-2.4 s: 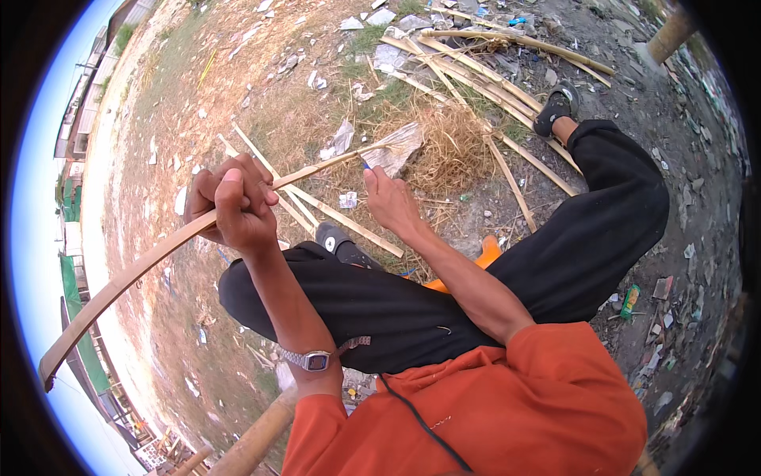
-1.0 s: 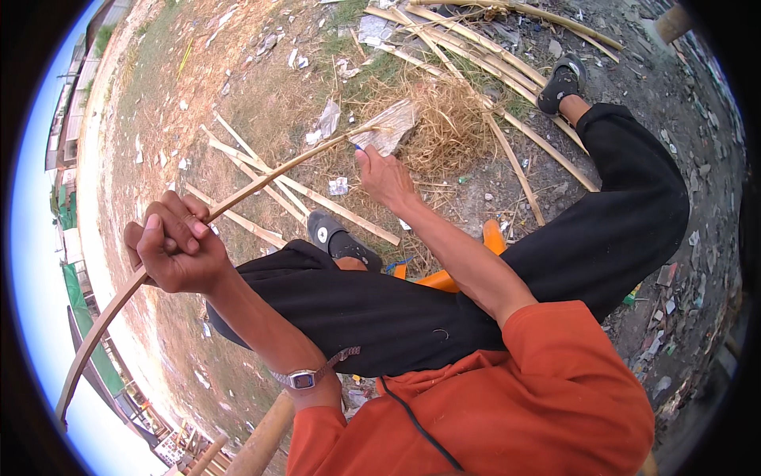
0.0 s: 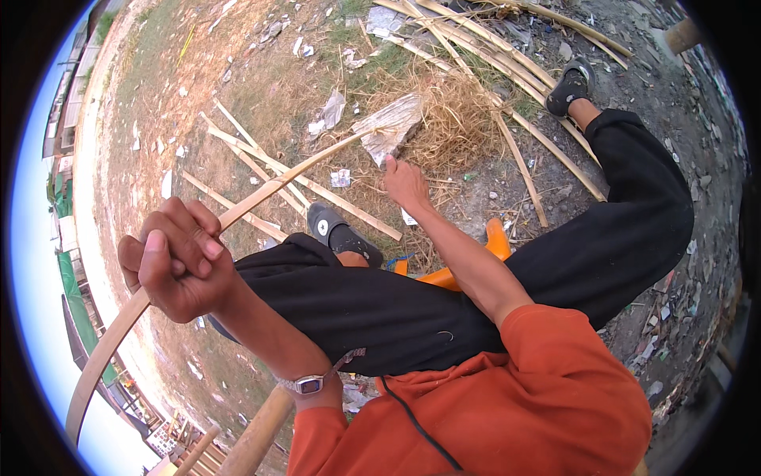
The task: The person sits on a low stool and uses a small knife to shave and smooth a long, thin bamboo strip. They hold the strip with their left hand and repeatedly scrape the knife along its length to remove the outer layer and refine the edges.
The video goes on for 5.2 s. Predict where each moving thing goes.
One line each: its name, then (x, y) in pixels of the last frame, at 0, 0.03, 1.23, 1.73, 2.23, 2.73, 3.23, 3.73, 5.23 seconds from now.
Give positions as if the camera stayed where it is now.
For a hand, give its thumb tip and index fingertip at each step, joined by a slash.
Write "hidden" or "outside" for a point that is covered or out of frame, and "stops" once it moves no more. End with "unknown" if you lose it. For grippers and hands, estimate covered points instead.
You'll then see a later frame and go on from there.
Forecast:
long thin bamboo strip: (233, 214) (233, 214) (216, 217) (221, 229) (235, 248) (239, 237) (231, 238) (222, 236) (217, 228)
small blue-handled knife: (386, 158) (389, 156) (398, 126) (319, 147) (348, 178) (338, 175) (325, 172) (364, 158) (374, 148)
left hand: (150, 239)/(167, 278) (150, 240)/(166, 279) (144, 222)/(162, 258) (149, 215)/(168, 257) (180, 247)/(188, 279) (172, 233)/(184, 271) (164, 230)/(179, 268) (151, 226)/(168, 263) (151, 235)/(163, 267)
right hand: (390, 156)/(397, 173) (390, 155)/(395, 172) (393, 133)/(409, 131) (333, 157)/(347, 170) (348, 190)/(360, 194) (339, 182)/(351, 187) (334, 182)/(348, 185) (360, 162)/(370, 168) (370, 152)/(377, 159)

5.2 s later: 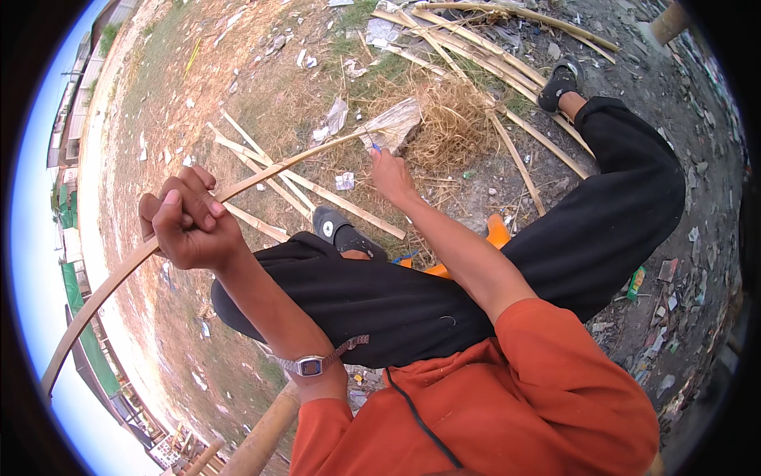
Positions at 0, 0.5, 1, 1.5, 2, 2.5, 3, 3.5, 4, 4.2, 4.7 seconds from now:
small blue-handled knife: (376, 146) (373, 143) (379, 138) (387, 140) (381, 142) (377, 145) (383, 137) (380, 140) (380, 135) (449, 123) (381, 133)
left hand: (168, 193)/(175, 226) (160, 192)/(168, 224) (155, 190)/(164, 225) (162, 186)/(168, 220) (164, 185)/(172, 221) (159, 189)/(174, 218) (161, 186)/(175, 214) (163, 184)/(176, 215) (163, 188)/(175, 219) (161, 190)/(174, 220) (151, 196)/(165, 221)
right hand: (372, 149)/(379, 157) (373, 149)/(380, 157) (376, 142)/(385, 148) (385, 144)/(396, 148) (380, 147)/(388, 152) (376, 151)/(383, 150) (391, 146)/(395, 140) (380, 146)/(388, 147) (393, 146)/(395, 137) (427, 116)/(432, 109) (382, 141)/(392, 142)

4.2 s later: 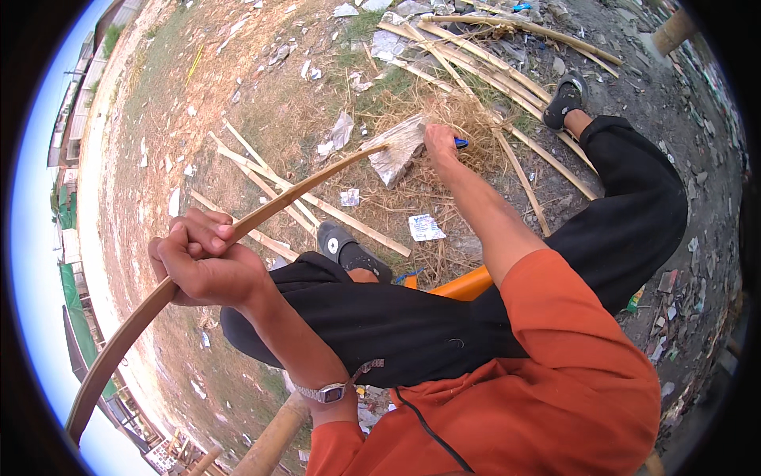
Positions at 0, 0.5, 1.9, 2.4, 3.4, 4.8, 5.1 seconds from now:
long thin bamboo strip: (247, 224) (235, 225) (228, 241) (270, 233) (270, 236) (254, 238) (265, 238)
small blue-handled knife: (457, 142) (390, 152) (416, 153) (356, 198) (377, 189) (343, 187) (353, 182)
left hand: (175, 222)/(190, 254) (163, 225)/(179, 252) (151, 246)/(171, 281) (206, 233)/(215, 267) (202, 233)/(214, 270) (185, 224)/(202, 258) (195, 227)/(212, 264)
right hand: (435, 134)/(440, 127) (391, 160)/(400, 161) (413, 158)/(419, 162) (366, 214)/(374, 206) (375, 205)/(386, 203) (353, 200)/(364, 198) (366, 201)/(371, 194)

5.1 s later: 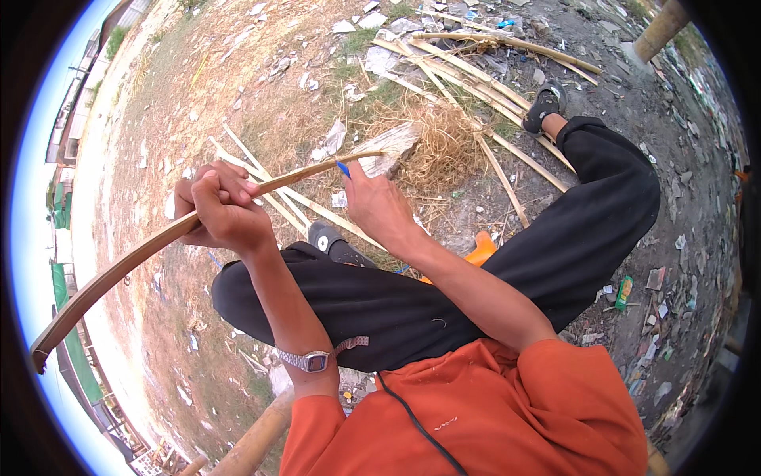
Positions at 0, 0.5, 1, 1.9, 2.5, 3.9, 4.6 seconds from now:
long thin bamboo strip: (265, 187) (272, 181) (270, 184) (279, 178) (271, 170) (266, 172) (255, 172)
small blue-handled knife: (344, 168) (357, 170) (357, 170) (382, 164) (359, 166) (379, 160) (389, 155)
left hand: (206, 171)/(215, 204) (209, 166)/(216, 199) (209, 172)/(216, 206) (227, 182)/(222, 211) (215, 179)/(211, 205) (199, 176)/(200, 209) (194, 178)/(195, 206)
right hand: (354, 185)/(360, 180) (360, 181)/(368, 180) (367, 182)/(375, 182) (385, 172)/(390, 184) (365, 172)/(371, 187) (384, 161)/(385, 178) (389, 155)/(400, 160)

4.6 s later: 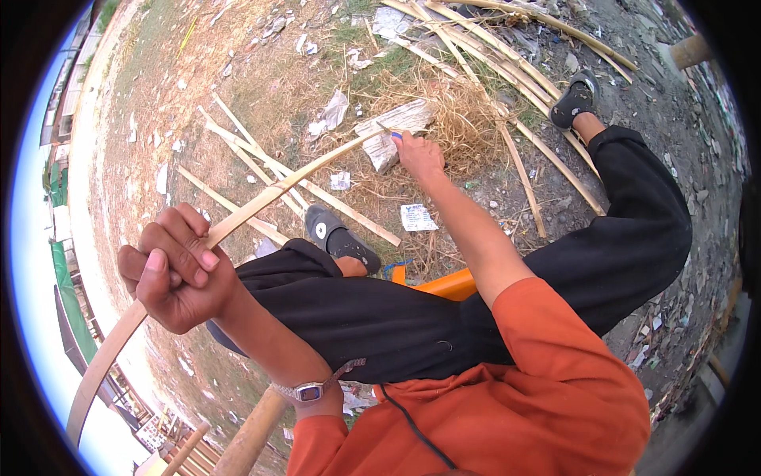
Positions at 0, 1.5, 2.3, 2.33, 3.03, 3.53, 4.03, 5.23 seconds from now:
long thin bamboo strip: (226, 226) (236, 247) (245, 247) (247, 249) (233, 243) (238, 249) (240, 239) (246, 218)
small blue-handled knife: (396, 136) (357, 168) (370, 152) (375, 151) (359, 148) (382, 147) (392, 145) (399, 141)
left hand: (151, 258)/(163, 286) (174, 243)/(185, 275) (180, 253)/(192, 286) (180, 255)/(191, 287) (166, 245)/(178, 277) (174, 253)/(185, 285) (171, 254)/(181, 283) (164, 256)/(173, 285)
right hand: (395, 137)/(408, 142) (357, 176)/(365, 187) (373, 162)/(379, 181) (377, 160)/(383, 180) (371, 156)/(381, 171) (385, 153)/(393, 173) (390, 152)/(397, 166) (397, 139)/(402, 167)

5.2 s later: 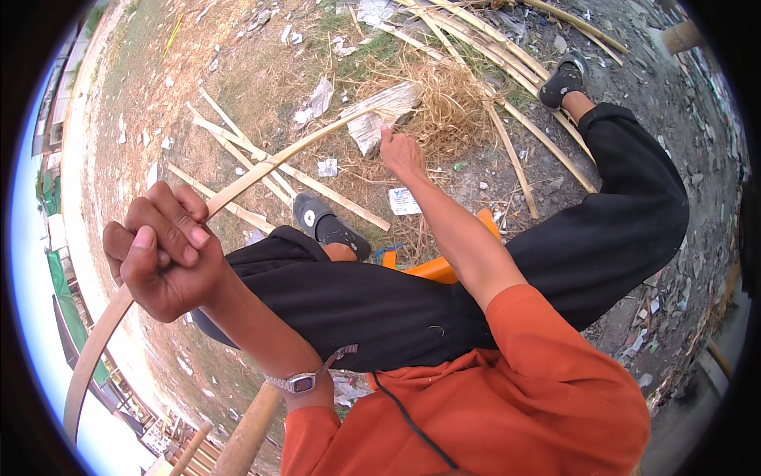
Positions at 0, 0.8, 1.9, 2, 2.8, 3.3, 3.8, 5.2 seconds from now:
long thin bamboo strip: (222, 199) (224, 195) (209, 200) (208, 202) (219, 236) (233, 233) (239, 227) (209, 219)
small blue-handled knife: (384, 126) (372, 114) (393, 112) (397, 104) (331, 148) (350, 142) (345, 138) (365, 119)
left hand: (142, 238)/(153, 269) (143, 240)/(153, 270) (140, 218)/(151, 249) (143, 213)/(154, 246) (167, 233)/(176, 263) (173, 230)/(184, 264) (175, 222)/(186, 261) (144, 196)/(158, 232)
right hand: (382, 124)/(388, 153) (374, 118)/(378, 149) (385, 114)/(403, 124) (390, 105)/(408, 123) (335, 158)/(348, 183) (352, 150)/(364, 177) (352, 145)/(360, 168) (364, 127)/(375, 154)

